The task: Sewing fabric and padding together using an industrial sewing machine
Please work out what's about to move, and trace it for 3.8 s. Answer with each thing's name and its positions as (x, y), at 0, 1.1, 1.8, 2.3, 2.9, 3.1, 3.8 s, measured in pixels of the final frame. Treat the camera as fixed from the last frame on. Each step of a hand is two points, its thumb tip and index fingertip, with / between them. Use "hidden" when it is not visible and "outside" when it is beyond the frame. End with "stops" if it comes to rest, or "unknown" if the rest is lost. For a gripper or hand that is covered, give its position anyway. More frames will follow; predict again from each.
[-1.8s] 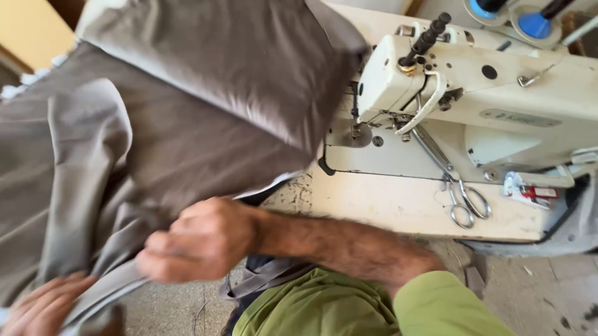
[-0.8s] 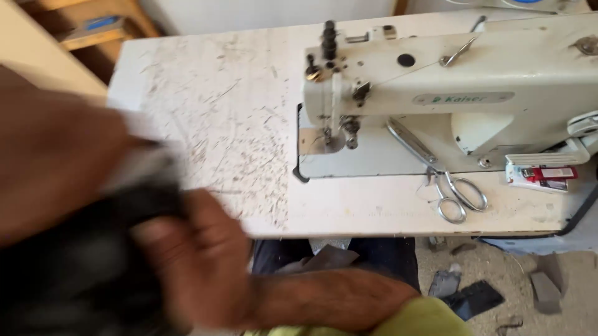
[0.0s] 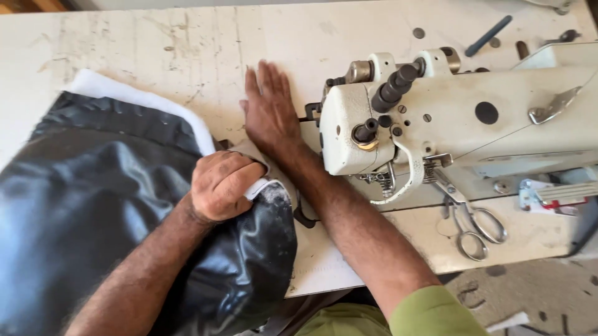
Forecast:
black and grey fabric cover with white padding: (140, 210) (172, 220) (205, 200) (198, 205) (196, 208) (195, 201) (195, 205)
left hand: (251, 189)/(265, 172) (280, 191)/(313, 195) (316, 193)/(332, 192) (325, 196)/(332, 189) (325, 196)/(331, 191) (322, 196)/(329, 191) (332, 190)/(307, 183)
right hand: (243, 105)/(246, 70) (301, 256)/(304, 269) (327, 255)/(329, 229) (371, 208)/(388, 183) (454, 186)/(450, 172) (363, 236)/(354, 216) (375, 218)/(386, 181)

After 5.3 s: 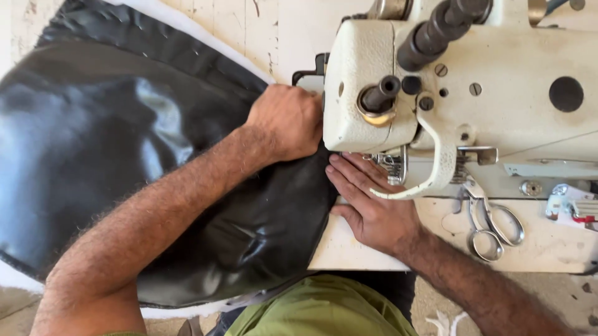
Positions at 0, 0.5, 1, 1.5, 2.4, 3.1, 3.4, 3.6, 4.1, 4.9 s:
black and grey fabric cover with white padding: (163, 154) (170, 152) (171, 152) (166, 153) (149, 155) (167, 180) (173, 177) (196, 200) (185, 195) (182, 176)
left hand: (324, 121)/(306, 120) (324, 121)/(305, 123) (319, 118)/(304, 117) (314, 114)/(303, 116) (318, 116)/(303, 112) (330, 234)/(322, 210) (320, 236)/(320, 207) (295, 223)/(304, 206) (328, 216)/(320, 188) (331, 202)/(332, 200)
right hand: (325, 211)/(323, 168) (326, 210)/(326, 169) (526, 214)/(579, 188) (520, 214)/(578, 195) unknown

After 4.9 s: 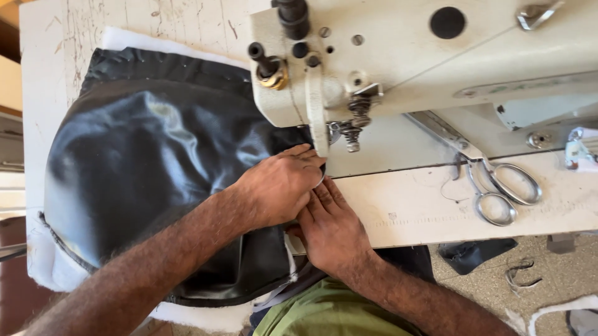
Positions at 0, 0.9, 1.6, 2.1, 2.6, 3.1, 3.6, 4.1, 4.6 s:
black and grey fabric cover with white padding: (173, 177) (163, 169) (166, 170) (164, 170) (158, 173) (155, 182) (164, 184) (164, 187) (165, 171)
left hand: (310, 186)/(311, 184) (310, 166)/(310, 168) (300, 168)/(303, 178) (301, 166)/(304, 176) (310, 160)/(311, 164) (287, 188)/(283, 176) (294, 188)/(289, 160) (288, 162)/(280, 163) (286, 162)/(283, 161)
right hand: (287, 222)/(295, 195) (296, 205)/(298, 182) (293, 206)/(300, 182) (299, 206)/(305, 180) (311, 199)/(315, 173) (306, 186)/(305, 167) (310, 182)/(310, 172) (282, 192)/(277, 183) (270, 171)/(274, 172)

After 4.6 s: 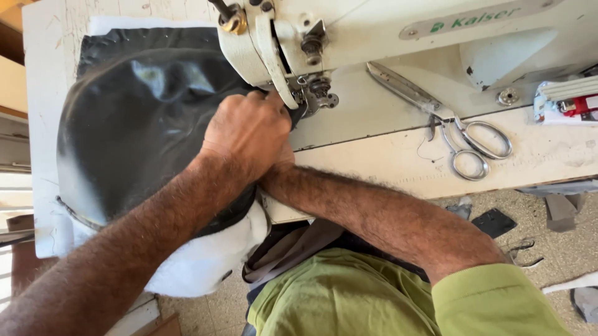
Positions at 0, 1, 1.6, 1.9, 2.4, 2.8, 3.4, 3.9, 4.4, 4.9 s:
black and grey fabric cover with white padding: (163, 145) (162, 142) (167, 136) (165, 131) (161, 128) (162, 133) (164, 129) (164, 129) (156, 131) (155, 136)
left hand: (273, 127)/(271, 127) (278, 116)/(275, 128) (269, 124)/(300, 120) (265, 134)/(293, 131) (272, 129)/(284, 123) (274, 123)/(281, 118) (269, 124)/(282, 114) (283, 127)/(284, 134) (285, 143)/(288, 143) (289, 141)/(299, 134)
right hand: (264, 150)/(269, 152) (277, 138)/(288, 148) (276, 143)/(275, 138) (274, 146)/(279, 144) (281, 133)/(283, 132) (280, 133)/(281, 137) (280, 145)/(284, 142) (281, 143)/(286, 145) (287, 146)/(291, 146) (292, 139)/(297, 140)

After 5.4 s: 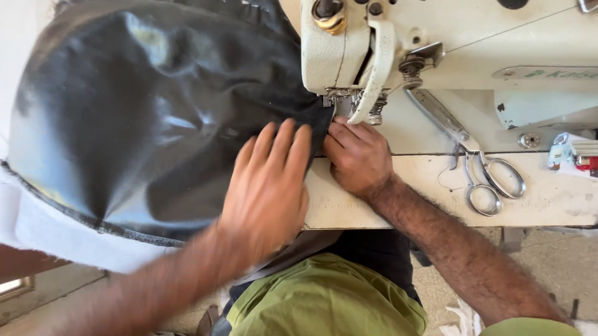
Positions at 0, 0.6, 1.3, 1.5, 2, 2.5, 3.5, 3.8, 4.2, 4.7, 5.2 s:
black and grey fabric cover with white padding: (163, 126) (161, 143) (95, 100) (126, 83) (139, 93) (139, 91) (152, 84) (148, 87) (150, 87) (147, 91) (142, 100)
left hand: (301, 183)/(303, 133) (50, 172)/(3, 185) unknown
right hand: (332, 140)/(327, 140) (313, 161)/(315, 165) (323, 174)/(324, 169) (348, 162)/(349, 156) (297, 177)/(297, 167) (270, 182)/(270, 166) (276, 187)/(271, 174) (277, 189)/(273, 179) (276, 187)/(277, 180) (292, 177)/(292, 175) (277, 161)/(279, 164)

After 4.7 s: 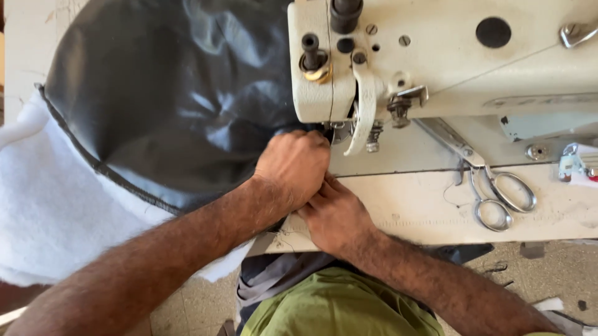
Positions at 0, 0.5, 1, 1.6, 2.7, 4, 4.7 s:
black and grey fabric cover with white padding: (159, 131) (154, 144) (155, 140) (154, 136) (151, 150) (149, 197) (153, 188)
left hand: (315, 161)/(315, 164) (274, 174)/(272, 178) (304, 154)/(288, 148) (303, 181)/(314, 178) (313, 187)/(316, 182) (292, 253)/(270, 236) (276, 223)/(264, 187)
right hand: (300, 204)/(300, 201) (284, 191)/(286, 192) (287, 186)/(284, 182) (284, 206)/(283, 204) (317, 206)/(316, 197) (295, 221)/(291, 218) (283, 210)/(284, 205)

